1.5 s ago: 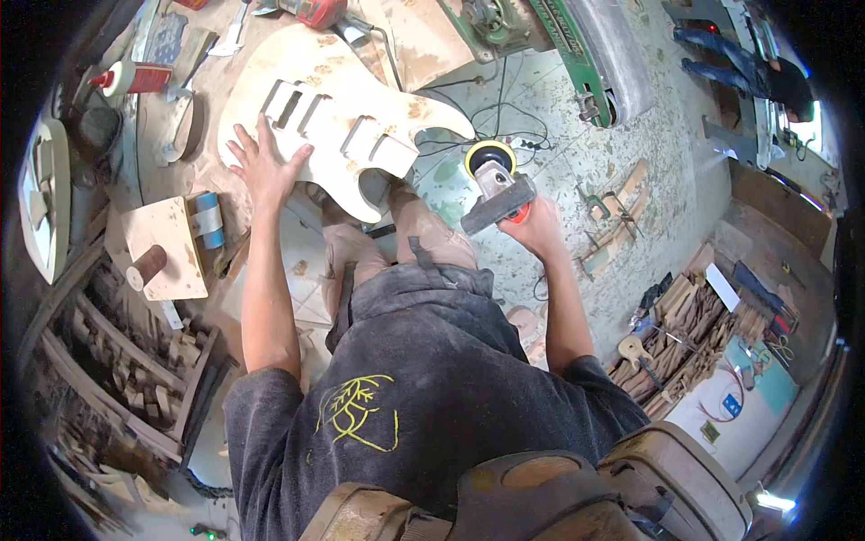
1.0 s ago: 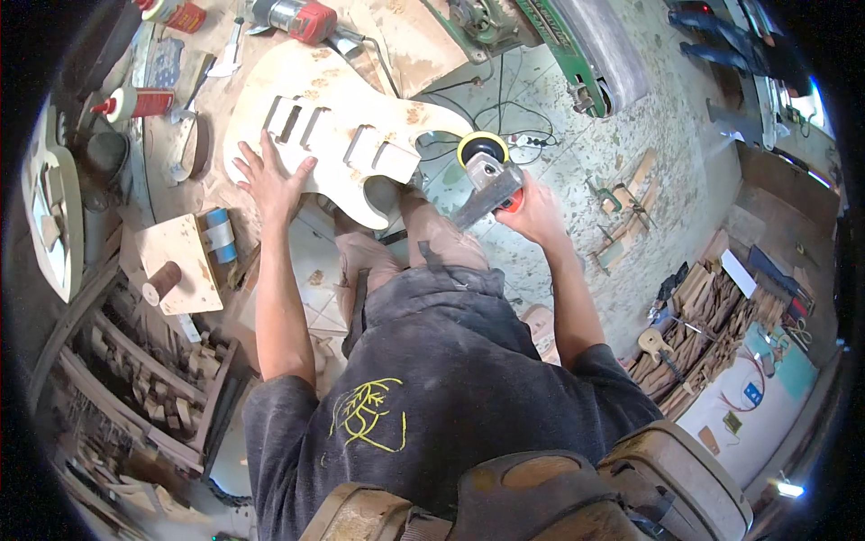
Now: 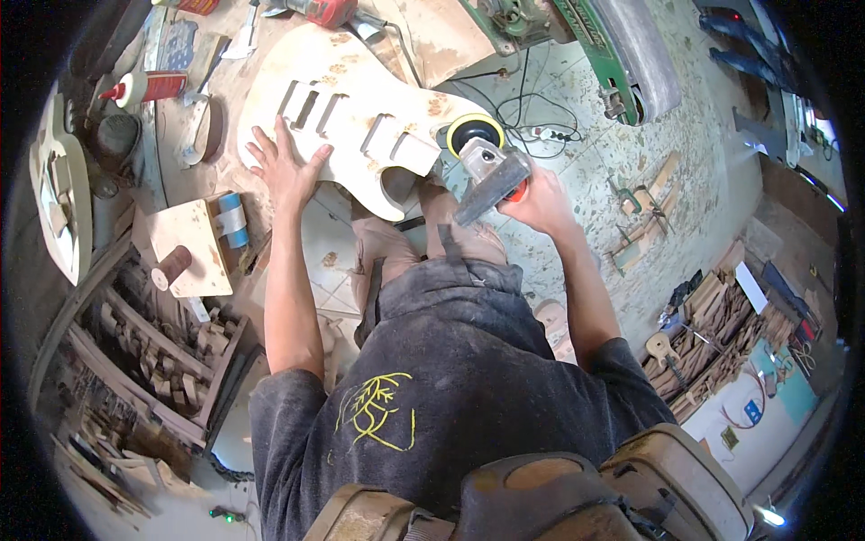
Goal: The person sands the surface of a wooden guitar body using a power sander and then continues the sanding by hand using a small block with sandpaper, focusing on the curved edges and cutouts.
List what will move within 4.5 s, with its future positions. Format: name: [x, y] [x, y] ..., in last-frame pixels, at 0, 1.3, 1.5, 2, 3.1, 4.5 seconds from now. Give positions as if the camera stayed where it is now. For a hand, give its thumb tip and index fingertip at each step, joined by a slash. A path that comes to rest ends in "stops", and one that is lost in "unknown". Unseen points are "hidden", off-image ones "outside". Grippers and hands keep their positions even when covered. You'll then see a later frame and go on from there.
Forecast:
red power sander with yellow disc: [496, 173] [492, 157] [488, 154] [489, 153] [494, 158] [488, 149]
right hand: [498, 198]/[511, 165] [493, 183]/[508, 149] [492, 183]/[507, 151] [493, 181]/[511, 150] [498, 186]/[510, 150] [490, 177]/[500, 139]

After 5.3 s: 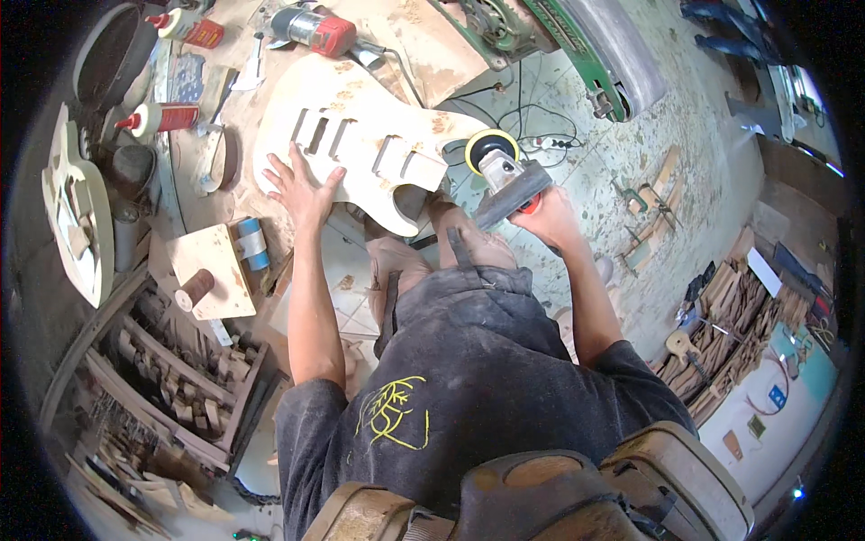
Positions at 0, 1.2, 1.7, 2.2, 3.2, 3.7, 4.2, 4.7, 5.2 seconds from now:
red power sander with yellow disc: [512, 187] [517, 206] [508, 194] [509, 191] [506, 188] [523, 193] [573, 223] [585, 205] [575, 192]
pale wooden guitar body with pickup cavities: [362, 143] [362, 143] [362, 143] [362, 143] [362, 143] [362, 143] [361, 143] [342, 148] [336, 153]
right hand: [507, 210]/[523, 179] [512, 217]/[502, 205] [498, 194]/[490, 186] [499, 190]/[493, 187] [491, 188]/[488, 186] [513, 195]/[507, 193] [577, 214]/[560, 215] [607, 194]/[574, 196] [597, 179]/[566, 185]

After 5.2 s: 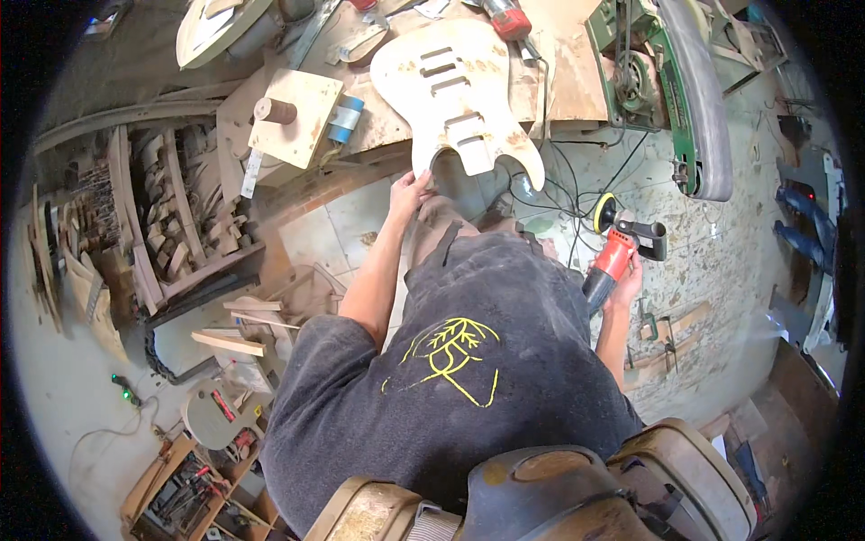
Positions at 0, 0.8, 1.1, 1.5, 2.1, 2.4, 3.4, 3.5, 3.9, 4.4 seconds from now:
red power sander with yellow disc: [615, 253] [609, 251] [598, 262] [579, 265] [571, 212] [587, 159] [563, 33] stops
left hand: [429, 170]/[430, 172] [402, 147]/[424, 156] [422, 158]/[445, 169] [453, 179]/[450, 175] [434, 192]/[437, 180] [379, 194]/[380, 195] [411, 208]/[402, 210] [431, 193]/[410, 193] [430, 181]/[406, 192] [431, 181]/[407, 181]
right hand: [638, 251]/[610, 243] [628, 247]/[605, 240] [618, 259]/[602, 247] [597, 264]/[586, 250] [577, 214]/[572, 196] [589, 158]/[586, 145] [547, 26]/[568, 31] [546, 21]/[567, 27] [540, 25]/[557, 34] [547, 25]/[568, 27]

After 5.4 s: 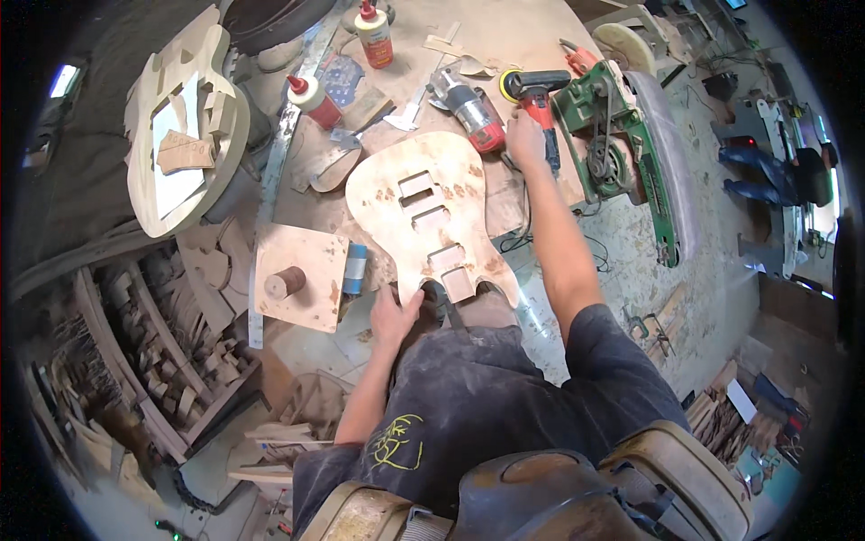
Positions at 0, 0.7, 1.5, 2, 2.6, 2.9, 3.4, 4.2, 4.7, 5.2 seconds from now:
pale wooden guitar body with pickup cavities: [437, 234] [440, 259] stops
white sanding tube wrapped in sandpaper: hidden [487, 119] [552, 238] [471, 349] [514, 351] [560, 333] [593, 361] [580, 313] [561, 346] [561, 350]
brown sandpaper piece: hidden hidden [481, 248] [461, 313] [504, 321] [554, 315] [590, 344] [582, 297] [569, 335] [570, 337]
left hand: [420, 298]/[396, 296] [438, 122]/[426, 105] [454, 247]/[456, 247] [447, 293]/[448, 285] [503, 327]/[496, 307] [545, 332]/[537, 313] [434, 387]/[423, 386] [443, 370]/[435, 364] [389, 338]/[380, 330] [402, 354]/[395, 347]
right hand: [509, 121]/[512, 117] [497, 154]/[505, 125] [556, 235]/[544, 230] [481, 330]/[463, 330] [517, 341]/[515, 311] [559, 321]/[553, 308] [594, 339]/[591, 343] [587, 294]/[584, 299] [573, 334]/[568, 331] [576, 341]/[572, 335]

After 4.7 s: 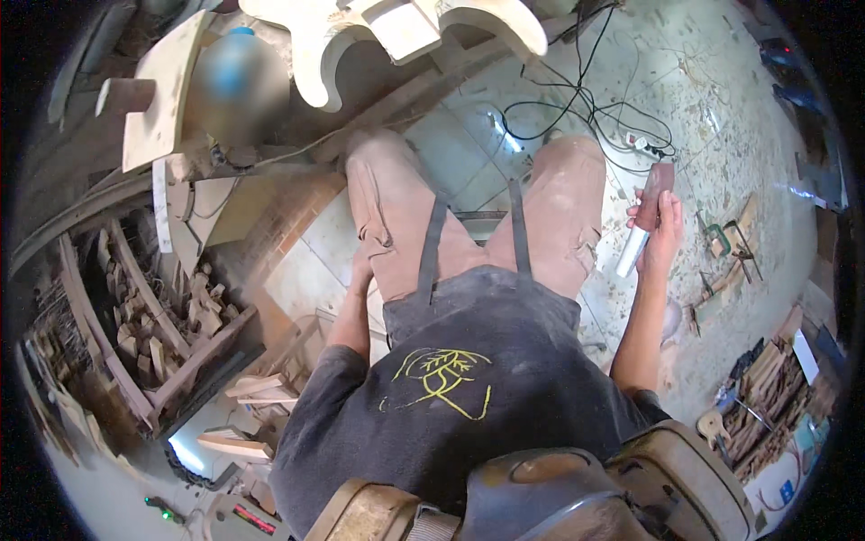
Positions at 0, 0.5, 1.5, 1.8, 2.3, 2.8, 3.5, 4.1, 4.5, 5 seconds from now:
white sanding tube wrapped in sandpaper: [646, 216] [644, 229] [606, 216] [586, 249] [580, 236] [570, 192] [371, 50] [359, 64] [360, 33] [365, 26]
brown sandpaper piece: [655, 195] [655, 206] [613, 194] [599, 230] [590, 214] [584, 170] [361, 40] [352, 62] [350, 24] [355, 18]
left hand: [388, 253]/[377, 246] [406, 272]/[398, 265] [392, 275]/[386, 274] [377, 263]/[371, 262] [374, 282]/[368, 282] [359, 245]/[354, 243] outside outside outside outside
right hand: [663, 190]/[653, 191] [668, 209]/[657, 204] [625, 193]/[616, 199] [608, 229]/[599, 229] [599, 210]/[590, 213] [593, 172]/[589, 166] [358, 49]/[378, 18] [353, 64]/[359, 28] [351, 49]/[359, 9] [357, 39]/[364, 8]

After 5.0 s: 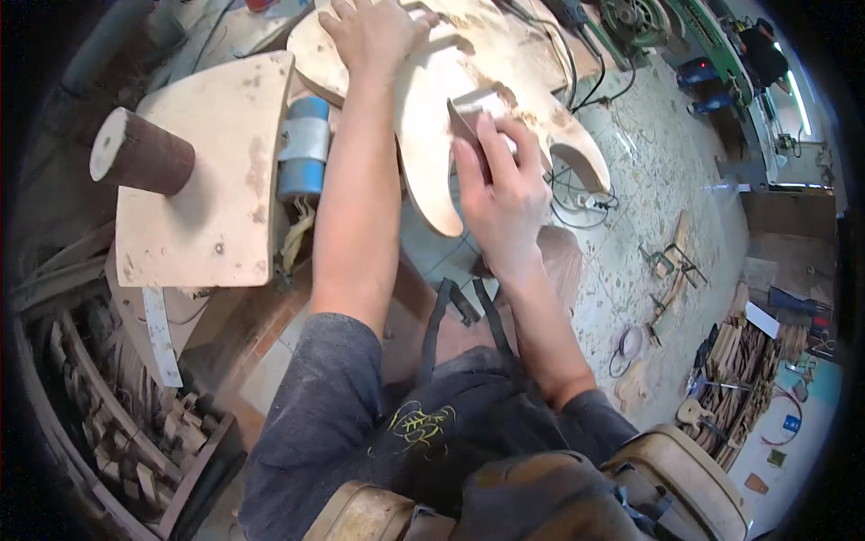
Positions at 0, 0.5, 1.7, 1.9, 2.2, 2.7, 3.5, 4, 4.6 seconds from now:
white sanding tube wrapped in sandpaper: [478, 143] [484, 142] [459, 185] [468, 154] [461, 172] [472, 148] [474, 175] [467, 184] [470, 173]
brown sandpaper piece: [468, 131] [474, 129] [452, 181] [458, 142] [453, 165] [461, 134] [464, 172] [456, 187] [461, 167]
left hand: [433, 12]/outside [429, 12]/outside [417, 5]/outside [422, 7]/outside [422, 8]/outside [422, 10]/outside [432, 12]/outside [424, 14]/outside [435, 7]/outside
right hand: [464, 153]/[482, 124] [467, 149]/[486, 119] [462, 185]/[472, 155] [458, 179]/[468, 149] [458, 173]/[468, 143] [458, 163]/[469, 134] [465, 197]/[477, 167] [465, 213]/[473, 183] [460, 186]/[471, 159]

